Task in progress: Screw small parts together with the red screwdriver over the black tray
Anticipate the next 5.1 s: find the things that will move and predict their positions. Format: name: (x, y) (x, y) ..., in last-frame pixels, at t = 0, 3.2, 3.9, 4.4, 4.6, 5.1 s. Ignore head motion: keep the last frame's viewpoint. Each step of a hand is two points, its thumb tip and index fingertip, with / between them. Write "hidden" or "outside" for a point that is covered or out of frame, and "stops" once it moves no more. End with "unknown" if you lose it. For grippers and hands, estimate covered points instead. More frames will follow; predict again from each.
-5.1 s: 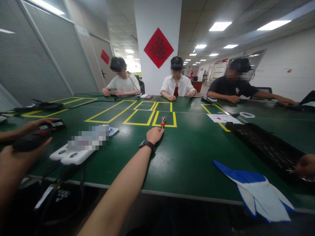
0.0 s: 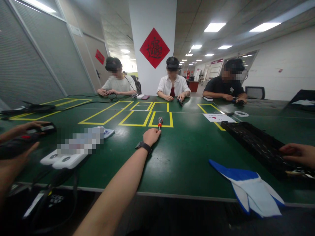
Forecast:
red-handled screwdriver: (160, 124) (159, 123) (154, 108) (190, 116) (199, 119) (193, 128)
black plastic tray: (266, 149) hidden (173, 134) (176, 134) stops
small brass metal part: (297, 174) (297, 174) (297, 174) (297, 174) (297, 174) (175, 131)
left hand: (162, 131)/(159, 136) (160, 132)/(158, 134) (158, 122)/(157, 127) (177, 131)/(171, 132) (174, 127)/(171, 129) (170, 131)/(172, 128)

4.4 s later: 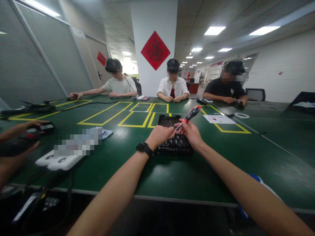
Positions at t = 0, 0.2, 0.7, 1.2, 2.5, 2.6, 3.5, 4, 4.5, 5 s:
red-handled screwdriver: (188, 117) (198, 121) (192, 130) (190, 132) (193, 134) stops
small brass metal part: (174, 133) (174, 133) (175, 133) (175, 133) (168, 148) stops
left hand: (175, 133)/(170, 134) (173, 128)/(169, 131) (169, 133)/(171, 130) (170, 133)/(170, 132) (161, 130)/(159, 122) (161, 130)/(159, 122) (161, 130)/(159, 124) stops
right hand: (184, 123)/(181, 121) (196, 118)/(192, 123) (190, 132)/(195, 137) (189, 129)/(193, 134) (172, 146)/(173, 146) stops

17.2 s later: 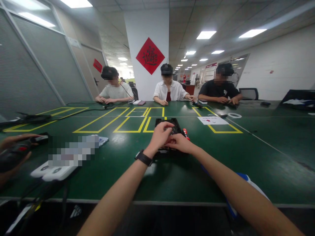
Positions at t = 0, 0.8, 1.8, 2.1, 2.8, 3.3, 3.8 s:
left hand: (172, 130)/(174, 128) (156, 131)/(156, 126) stops
right hand: (166, 145)/(166, 145) (166, 150)/(165, 149) stops

